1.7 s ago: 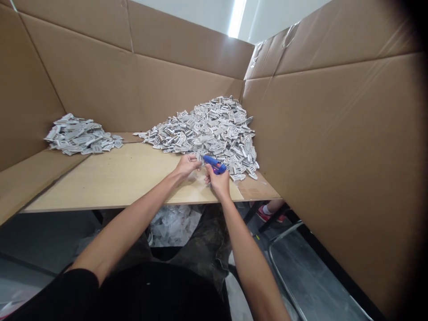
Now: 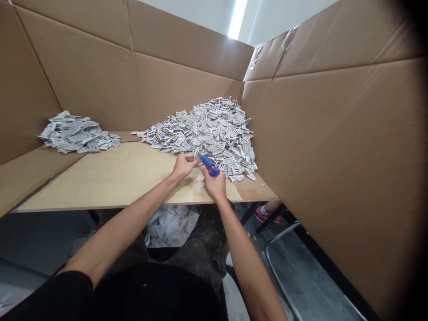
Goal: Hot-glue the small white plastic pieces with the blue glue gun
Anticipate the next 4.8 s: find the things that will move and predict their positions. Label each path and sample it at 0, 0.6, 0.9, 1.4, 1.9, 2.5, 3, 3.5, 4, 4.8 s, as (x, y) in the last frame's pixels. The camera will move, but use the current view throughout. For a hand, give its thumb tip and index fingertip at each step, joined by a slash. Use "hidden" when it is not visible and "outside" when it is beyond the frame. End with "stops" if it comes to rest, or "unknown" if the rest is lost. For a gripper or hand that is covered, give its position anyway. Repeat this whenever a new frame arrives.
small white plastic piece: (197, 158) (202, 159) (200, 158) (198, 160) (198, 161) (198, 161) (199, 161) (199, 161) (198, 161) (133, 151)
left hand: (205, 161)/(202, 160) (208, 163)/(203, 161) (202, 159)/(196, 157) (201, 156)/(196, 161) (201, 157)/(195, 163) (201, 157)/(196, 164) (201, 157)/(195, 164) (199, 158)/(197, 165) (200, 158)/(192, 166) (140, 147)/(139, 150)

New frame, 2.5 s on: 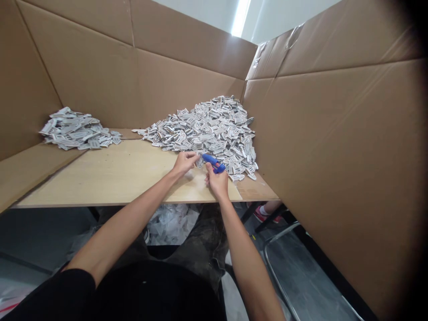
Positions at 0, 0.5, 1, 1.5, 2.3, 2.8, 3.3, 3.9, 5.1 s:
blue glue gun: (213, 162) (214, 162) (214, 162) (209, 165) (214, 163) (213, 164) (213, 163) (213, 164) (224, 163)
small white plastic piece: (199, 160) (200, 160) (200, 160) (199, 160) (133, 149) (85, 123) hidden hidden hidden
left hand: (202, 155)/(197, 163) (202, 155)/(196, 163) (200, 157)/(198, 163) (201, 157)/(193, 165) (141, 145)/(140, 148) (93, 124)/(80, 117) (160, 172)/(162, 165) (153, 170)/(152, 168) (205, 157)/(207, 150)
right hand: (206, 161)/(208, 173) (207, 161)/(208, 174) (207, 161)/(208, 174) (202, 165)/(204, 170) (207, 161)/(210, 171) (206, 163)/(208, 174) (206, 162)/(207, 171) (206, 162)/(207, 169) (219, 167)/(219, 168)

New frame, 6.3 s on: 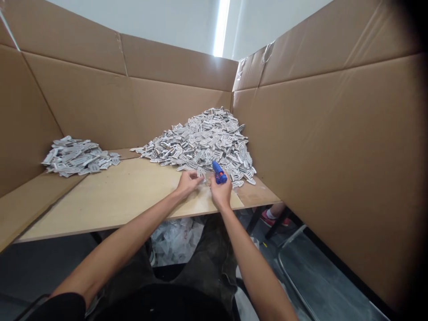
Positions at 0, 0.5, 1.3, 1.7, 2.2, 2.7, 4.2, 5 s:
blue glue gun: (219, 172) (214, 173) (215, 173) (215, 174) (208, 175) stops
small white plastic piece: (201, 177) (201, 174) (201, 176) (197, 176) (192, 172) (192, 172) (193, 170) (194, 176)
left hand: (206, 177)/(202, 178) (208, 178)/(204, 172) (204, 172)/(198, 173) (201, 172)/(197, 173) (198, 178)/(196, 173) (199, 178)/(197, 173) (200, 175)/(192, 170) (195, 170)/(193, 172)
right hand: (212, 174)/(214, 176) (209, 175)/(211, 179) (208, 174)/(212, 179) (208, 173)/(211, 177) (200, 176)/(203, 176) (200, 177)/(202, 178) (202, 177)/(204, 179) (199, 175)/(203, 183)

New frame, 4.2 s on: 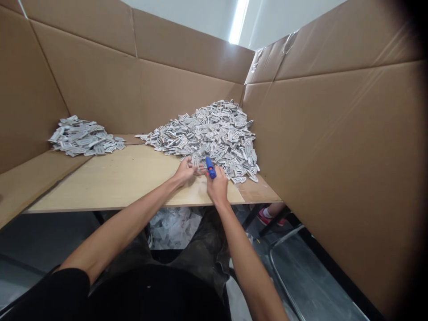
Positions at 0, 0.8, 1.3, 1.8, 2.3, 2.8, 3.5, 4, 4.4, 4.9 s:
small white plastic piece: (197, 161) (198, 167) (198, 167) (198, 167) (198, 167) (197, 167) hidden hidden hidden (47, 153)

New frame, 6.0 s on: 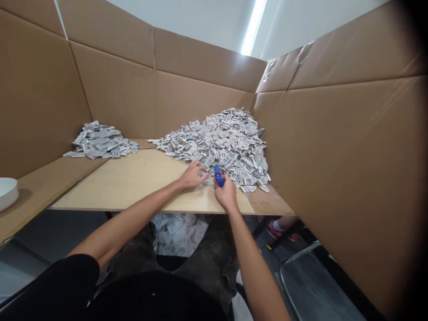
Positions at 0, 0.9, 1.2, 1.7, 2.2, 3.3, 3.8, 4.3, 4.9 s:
small white plastic piece: (208, 183) (202, 179) (203, 177) (205, 177) (208, 176) (199, 172) stops
right hand: (216, 181)/(218, 181) (218, 195)/(220, 193) (219, 191)/(217, 187) (216, 183)/(218, 180) (216, 182)/(218, 182) (215, 173)/(217, 179) (217, 173)/(216, 184) (217, 173)/(216, 185) (213, 174)/(211, 181)

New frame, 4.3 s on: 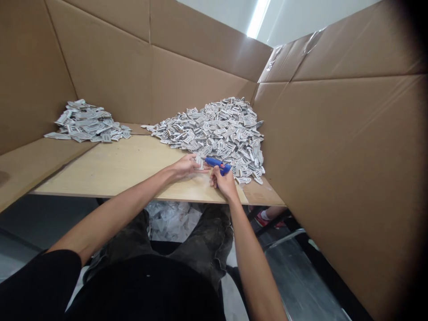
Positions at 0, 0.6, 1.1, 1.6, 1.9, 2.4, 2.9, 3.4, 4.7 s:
blue glue gun: (218, 164) (216, 164) (204, 167) (213, 164) (211, 165) (216, 163) (214, 163) (214, 164) (208, 167)
right hand: (215, 163)/(212, 175) (211, 164)/(208, 170) (199, 170)/(205, 171) (203, 168)/(210, 169) (205, 165)/(207, 172) (211, 162)/(210, 170) (211, 162)/(209, 172) (211, 162)/(211, 171) (201, 168)/(205, 172)

